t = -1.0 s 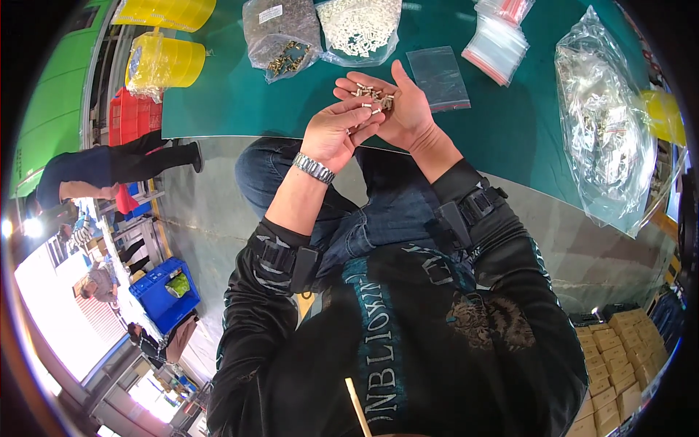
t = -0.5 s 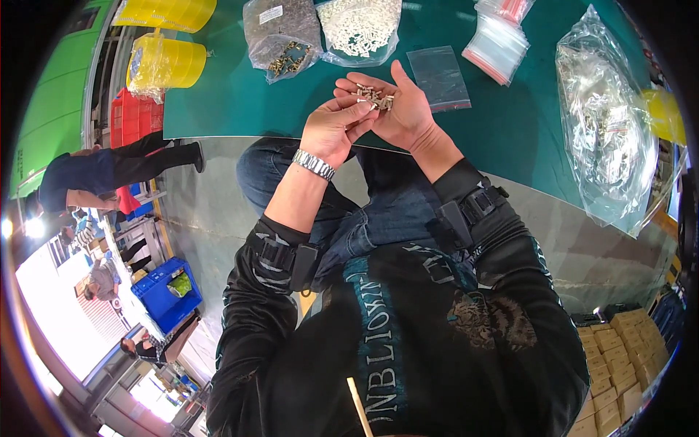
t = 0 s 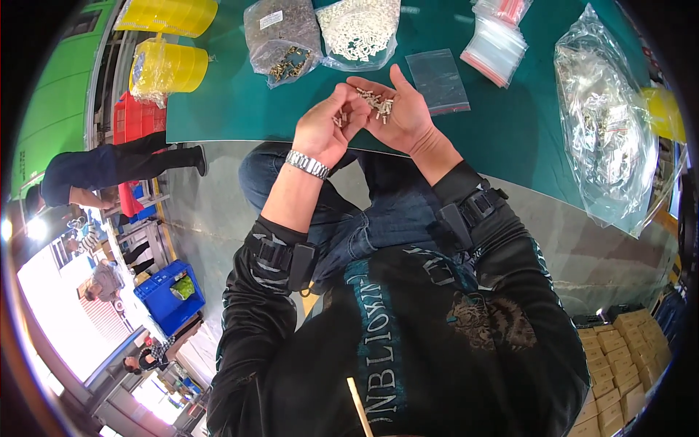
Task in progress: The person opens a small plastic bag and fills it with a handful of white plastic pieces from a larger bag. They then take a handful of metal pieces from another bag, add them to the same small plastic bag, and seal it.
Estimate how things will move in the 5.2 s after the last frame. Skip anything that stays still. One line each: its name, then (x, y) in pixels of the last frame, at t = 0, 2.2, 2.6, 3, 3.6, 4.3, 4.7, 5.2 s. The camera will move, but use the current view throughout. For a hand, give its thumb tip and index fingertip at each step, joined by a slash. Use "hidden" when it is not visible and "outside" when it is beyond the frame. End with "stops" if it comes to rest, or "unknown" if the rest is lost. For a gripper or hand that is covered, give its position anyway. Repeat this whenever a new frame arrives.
small clear zip bag: (438, 82) (423, 77) (420, 77) (422, 85) (429, 84) (451, 88) (448, 101) (448, 101)
handful of white plastic pieces: (376, 104) (458, 131) (454, 126) (449, 111) (444, 94) (433, 80) stops
left hand: (343, 91)/(352, 93) (430, 106)/(432, 100) (429, 107)/(432, 100) (432, 104)/(431, 96) (435, 97)/(434, 93) (435, 105)/(433, 95) (298, 65)/(304, 56) (304, 64)/(299, 41)
right hand: (397, 68)/(349, 81) (466, 109)/(450, 108) (459, 108)/(446, 106) (460, 95)/(446, 96) (464, 81)/(446, 85) (489, 114)/(474, 104) (491, 138)/(480, 130) (492, 146)/(483, 135)

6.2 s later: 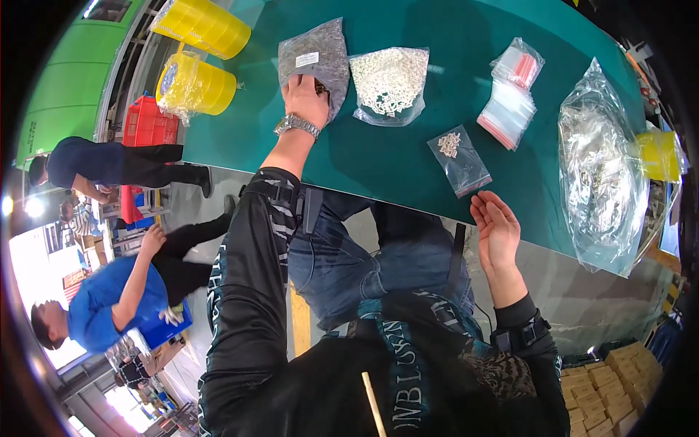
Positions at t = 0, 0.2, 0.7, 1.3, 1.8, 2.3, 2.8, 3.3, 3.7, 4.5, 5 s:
left hand: (321, 91)/(312, 79) (321, 95)/(314, 83) (322, 95)/(317, 91) (348, 105)/(347, 100) (334, 107)/(336, 99) (326, 107)/(325, 97) (324, 111)/(327, 107) (320, 106)/(321, 101) (318, 103)/(318, 98) (329, 95)/(327, 91) (327, 98)/(325, 95)
right hand: (492, 204)/(486, 193) (492, 203)/(485, 193) (492, 203)/(485, 193) (450, 181)/(433, 174) (430, 130)/(394, 131) (437, 131)/(392, 136) unknown

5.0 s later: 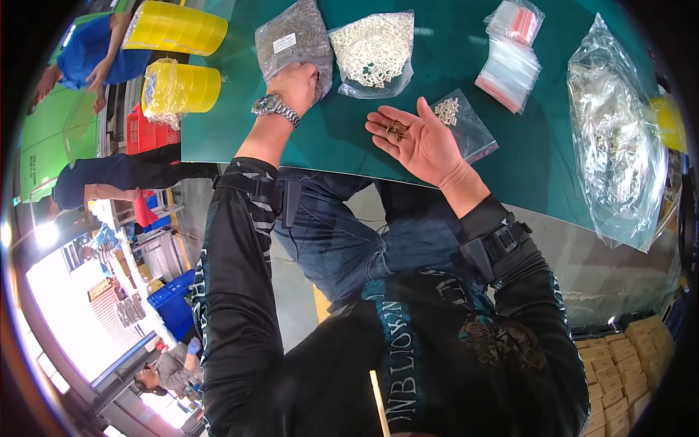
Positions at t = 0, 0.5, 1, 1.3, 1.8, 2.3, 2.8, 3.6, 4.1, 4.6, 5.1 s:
small clear zip bag: (465, 126) (465, 126) (465, 126) (465, 126) (462, 121) (462, 122) (455, 121) (449, 125) (446, 124) (460, 160) (454, 152)
handful of white plastic pieces: (447, 111) (447, 111) (447, 111) (447, 111) (445, 108) (448, 109) (439, 113) (432, 118) (430, 118) hidden hidden
handful of brass metal pieces: (395, 130) (394, 130) (400, 135) (420, 156) (496, 207) (490, 175) (486, 164) hidden hidden hidden hidden
left hand: (313, 77)/(311, 74) (292, 74)/(289, 77) (391, 132)/(393, 129) (385, 121)/(388, 109) (470, 153)/(470, 143) (466, 149)/(464, 144) (468, 146)/(463, 141) (470, 144)/(466, 141) (470, 143)/(465, 140) (460, 143)/(461, 141) (452, 131)/(454, 125)
right hand: (422, 100)/(380, 109) (418, 100)/(376, 111) (416, 106)/(379, 116) (435, 130)/(404, 138) (503, 188)/(487, 185) (495, 160)/(477, 153) (493, 148)/(479, 145) (485, 125)/(477, 131) (482, 129)/(474, 128) (478, 154)/(478, 138) (473, 147)/(471, 138)

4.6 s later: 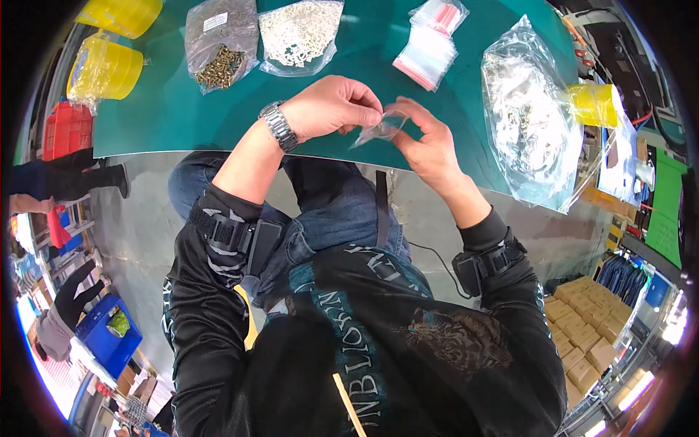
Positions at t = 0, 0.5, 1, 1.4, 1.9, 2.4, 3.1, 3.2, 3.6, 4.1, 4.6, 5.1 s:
small clear zip bag: (379, 127) (373, 120) (378, 127) (370, 135) (367, 140) (429, 139) hidden hidden hidden hidden hidden hidden
small clear zip bag: hidden hidden hidden hidden hidden hidden hidden hidden (443, 36) (459, 19) (373, 91) (351, 101)
left hand: (378, 112)/(377, 113) (370, 103)/(370, 99) (381, 106)/(381, 105) (371, 120)/(369, 122) (359, 121)/(356, 123) (366, 116)/(368, 117) (313, 102)/(316, 101) (315, 104)/(318, 103) (318, 105)/(322, 106) (318, 105)/(320, 106) (335, 93)/(339, 86) (341, 107)/(346, 105)
right hand: (394, 125)/(394, 111) (389, 118)/(387, 111) (389, 123)/(386, 121) (378, 128)/(379, 129) (389, 153)/(387, 155) (456, 159)/(452, 162) (440, 43)/(449, 34) (441, 35)/(448, 27) (457, 40)/(460, 37) (489, 22)/(491, 18) (400, 58)/(391, 54) (363, 123)/(348, 125)

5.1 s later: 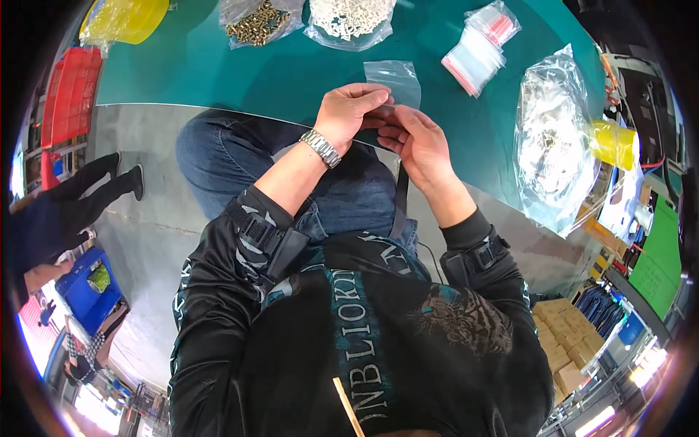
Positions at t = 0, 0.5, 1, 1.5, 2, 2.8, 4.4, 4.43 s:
small clear zip bag: (393, 87) (387, 93) (386, 94) (384, 90) (387, 87) (379, 98) stops
left hand: (383, 91)/(386, 90) (381, 100)/(382, 99) (386, 116)/(387, 103) (381, 106)/(383, 103) (377, 95)/(371, 86) (387, 125)/(382, 123) (381, 120)/(377, 121) (381, 120)/(377, 121)
right hand: (402, 112)/(384, 110) (408, 108)/(394, 108) (402, 106)/(395, 115) (398, 112)/(390, 116) (404, 107)/(398, 117) (392, 111)/(388, 126) stops

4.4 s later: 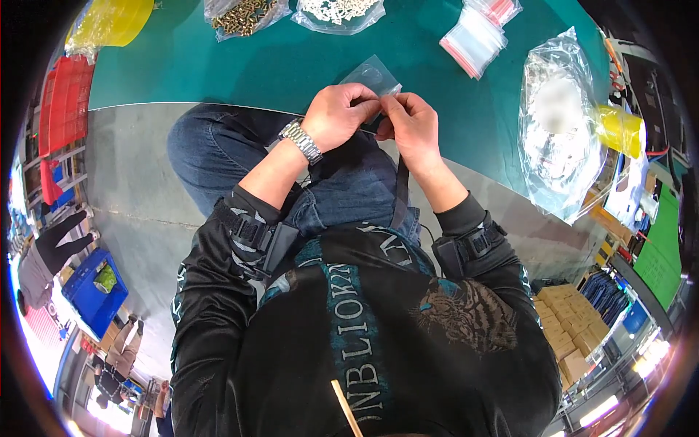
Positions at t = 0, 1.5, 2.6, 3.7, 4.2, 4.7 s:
small clear zip bag: (371, 79) (385, 86) (398, 67) stops
handful of white plastic pieces: hidden hidden hidden hidden (338, 3) (332, 64)
left hand: (378, 105)/(374, 106) (371, 96)/(377, 81) (371, 84)/(384, 59) outside outside (324, 17)/(323, 39)
right hand: (386, 98)/(383, 108) (379, 117)/(380, 125) (389, 117)/(380, 119) (402, 117)/(393, 121) (397, 118)/(383, 125) (341, 55)/(329, 60)

